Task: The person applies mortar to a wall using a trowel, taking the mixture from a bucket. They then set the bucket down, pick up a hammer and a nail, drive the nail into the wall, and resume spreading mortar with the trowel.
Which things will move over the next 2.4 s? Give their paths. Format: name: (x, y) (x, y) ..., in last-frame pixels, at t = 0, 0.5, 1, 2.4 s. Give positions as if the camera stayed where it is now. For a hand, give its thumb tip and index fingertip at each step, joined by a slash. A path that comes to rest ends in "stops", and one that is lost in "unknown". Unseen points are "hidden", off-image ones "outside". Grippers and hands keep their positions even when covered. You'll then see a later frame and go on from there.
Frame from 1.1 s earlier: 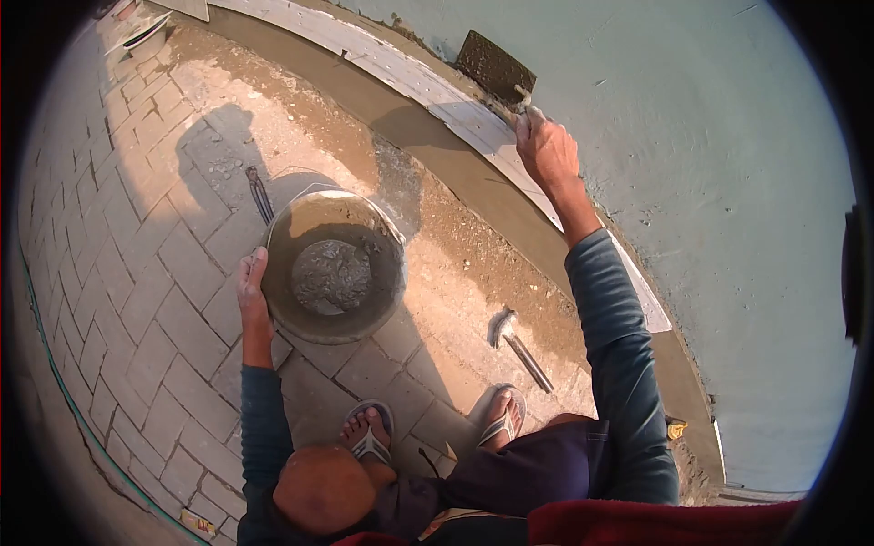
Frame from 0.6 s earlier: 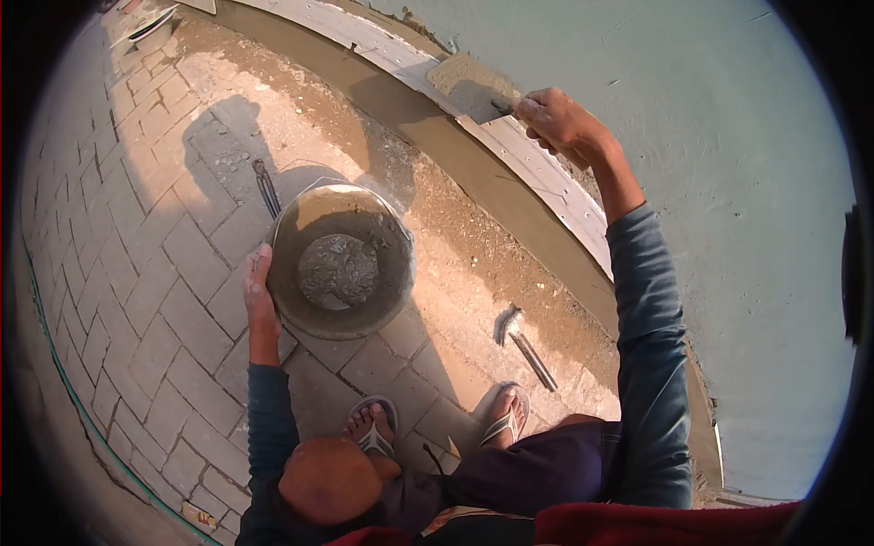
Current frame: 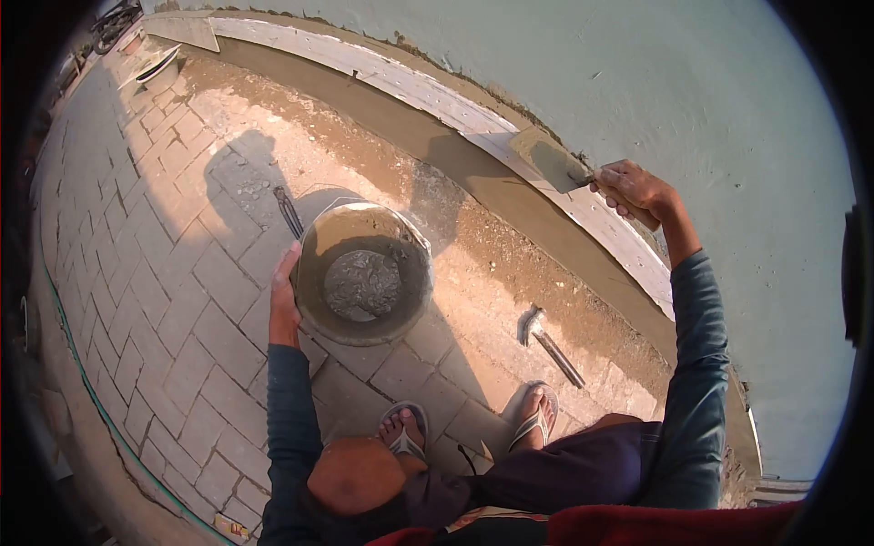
round bucket of mortar: (362, 273) (414, 292) (354, 274) (349, 269)
square-bladed trowel: (565, 171) (556, 233) (410, 56) (383, 63)
left hand: (293, 243)/(309, 238) (388, 282)/(370, 264) (306, 278)/(294, 276) (306, 280)/(293, 279)
right hand: (597, 167)/(601, 191) (585, 266)/(588, 277) (436, 64)/(455, 76) (407, 50)/(425, 63)

